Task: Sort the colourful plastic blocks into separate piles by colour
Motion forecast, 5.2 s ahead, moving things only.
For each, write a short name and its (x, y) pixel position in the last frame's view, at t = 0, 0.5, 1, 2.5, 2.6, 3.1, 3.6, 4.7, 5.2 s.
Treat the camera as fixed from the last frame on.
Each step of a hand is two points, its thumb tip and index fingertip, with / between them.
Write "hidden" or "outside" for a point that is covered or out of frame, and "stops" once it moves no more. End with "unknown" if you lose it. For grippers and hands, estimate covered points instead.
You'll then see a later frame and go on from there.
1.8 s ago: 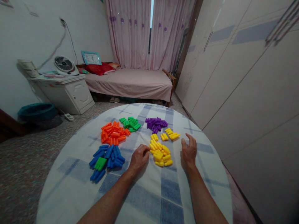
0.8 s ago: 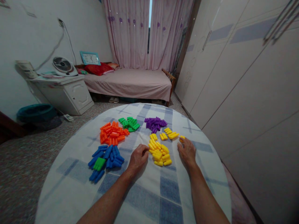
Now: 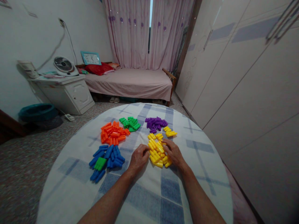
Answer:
bunch of blue blocks: (108, 159) (108, 159) (108, 159) (111, 157) (112, 156) (134, 151) (143, 148) (147, 158) (147, 158)
bunch of orange blocks: (114, 133) (114, 133) (114, 133) (114, 133) (114, 133) (114, 133) (114, 133) (116, 133) (124, 134)
left hand: (147, 152)/(151, 151) (147, 152)/(151, 151) (148, 151)/(151, 151) (104, 155)/(102, 147) (109, 156)/(105, 147) (132, 152)/(127, 144) (143, 145)/(142, 139) (110, 129)/(108, 125) (123, 129)/(119, 124)
right hand: (165, 145)/(162, 142) (177, 134)/(179, 131) (163, 135)/(162, 131) (173, 143)/(171, 140) stops

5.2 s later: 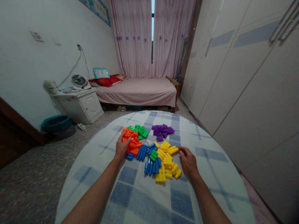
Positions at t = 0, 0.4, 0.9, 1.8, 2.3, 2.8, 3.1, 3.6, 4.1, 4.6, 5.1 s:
bunch of orange blocks: (132, 142) (139, 142) (152, 143) (145, 151) (145, 151) (145, 151) (145, 151) (145, 151) (145, 151) (145, 151) (141, 157)
bunch of green blocks: (140, 131) (140, 131) (140, 131) (145, 130) (146, 130) (154, 136) (157, 142) (155, 142) (156, 144) (159, 149) (151, 146)
left hand: (130, 138)/(127, 133) (140, 138)/(138, 133) (159, 151)/(160, 143) unknown

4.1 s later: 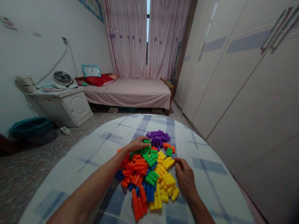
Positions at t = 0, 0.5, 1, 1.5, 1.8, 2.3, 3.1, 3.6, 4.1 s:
bunch of orange blocks: (135, 171) (135, 171) (131, 175) stops
bunch of green blocks: (149, 156) (152, 165) (143, 162) stops
bunch of purple blocks: (158, 138) (158, 138) (158, 138) (156, 138) (156, 139) (156, 147) (154, 153) (156, 159) (159, 160)
left hand: (151, 145)/(151, 143) (151, 171)/(154, 166) (124, 155)/(126, 150) (125, 155)/(128, 152) (126, 155)/(129, 153) stops
right hand: (177, 164)/(174, 160) (177, 164)/(174, 160) (173, 166)/(170, 159) (163, 137)/(163, 132) (155, 131)/(158, 128) (155, 142)/(153, 141) (139, 140)/(141, 131) (148, 149)/(145, 146) (163, 140)/(164, 134)

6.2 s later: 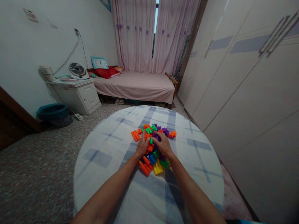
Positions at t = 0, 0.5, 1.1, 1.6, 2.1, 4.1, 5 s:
heap of mixed-colour blocks: (154, 148) (154, 149) (154, 148) (151, 140) (150, 142) (149, 146) (150, 150)
left hand: (149, 137)/(148, 132) (143, 153)/(139, 141) (154, 157)/(148, 145) (145, 139)/(143, 135) unknown
right hand: (154, 138)/(154, 132) (171, 162)/(174, 149) (160, 158)/(166, 146) (153, 136)/(157, 130) (159, 156)/(159, 145) (153, 128)/(152, 126) (156, 122)/(155, 121)

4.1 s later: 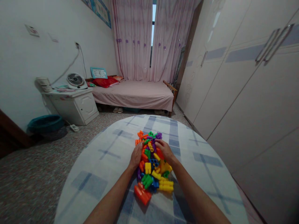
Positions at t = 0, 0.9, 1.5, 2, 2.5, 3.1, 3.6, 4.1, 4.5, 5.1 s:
heap of mixed-colour blocks: (151, 163) (152, 166) (151, 169) (152, 167) (152, 174) (151, 171) (155, 167) (156, 167) (154, 157) (153, 154)
left hand: (141, 144)/(145, 142) (141, 134)/(143, 132) (150, 135)/(153, 138) (142, 131)/(143, 131) (155, 139)/(157, 143) (132, 174)/(129, 163) (147, 159)/(144, 152) (155, 209)/(152, 172) (153, 178)/(149, 157) (136, 156)/(134, 147)
right hand: (155, 143)/(153, 140) (157, 135)/(156, 132) (155, 138)/(151, 136) (158, 132)/(156, 131) (153, 144)/(151, 144) (175, 155)/(174, 150) (170, 156)/(168, 151) (171, 206)/(173, 172) (160, 177)/(166, 156) (163, 166)/(168, 153)

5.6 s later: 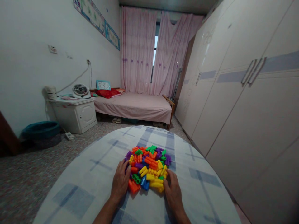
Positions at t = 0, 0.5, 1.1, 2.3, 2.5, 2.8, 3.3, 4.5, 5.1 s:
yellow block: hidden hidden hidden (163, 174) (164, 176) (168, 177) (197, 175) (189, 175) (189, 175)
yellow block: hidden hidden hidden (156, 186) (156, 186) (156, 186) (156, 186) (159, 182) (198, 174)
right hand: (166, 178)/(166, 170) (165, 179)/(164, 175) (168, 181)/(167, 172) (168, 181)/(168, 170) (168, 182)/(166, 172) (172, 180)/(170, 178) (197, 177)/(199, 176) (162, 184)/(161, 180) (199, 174)/(201, 175)

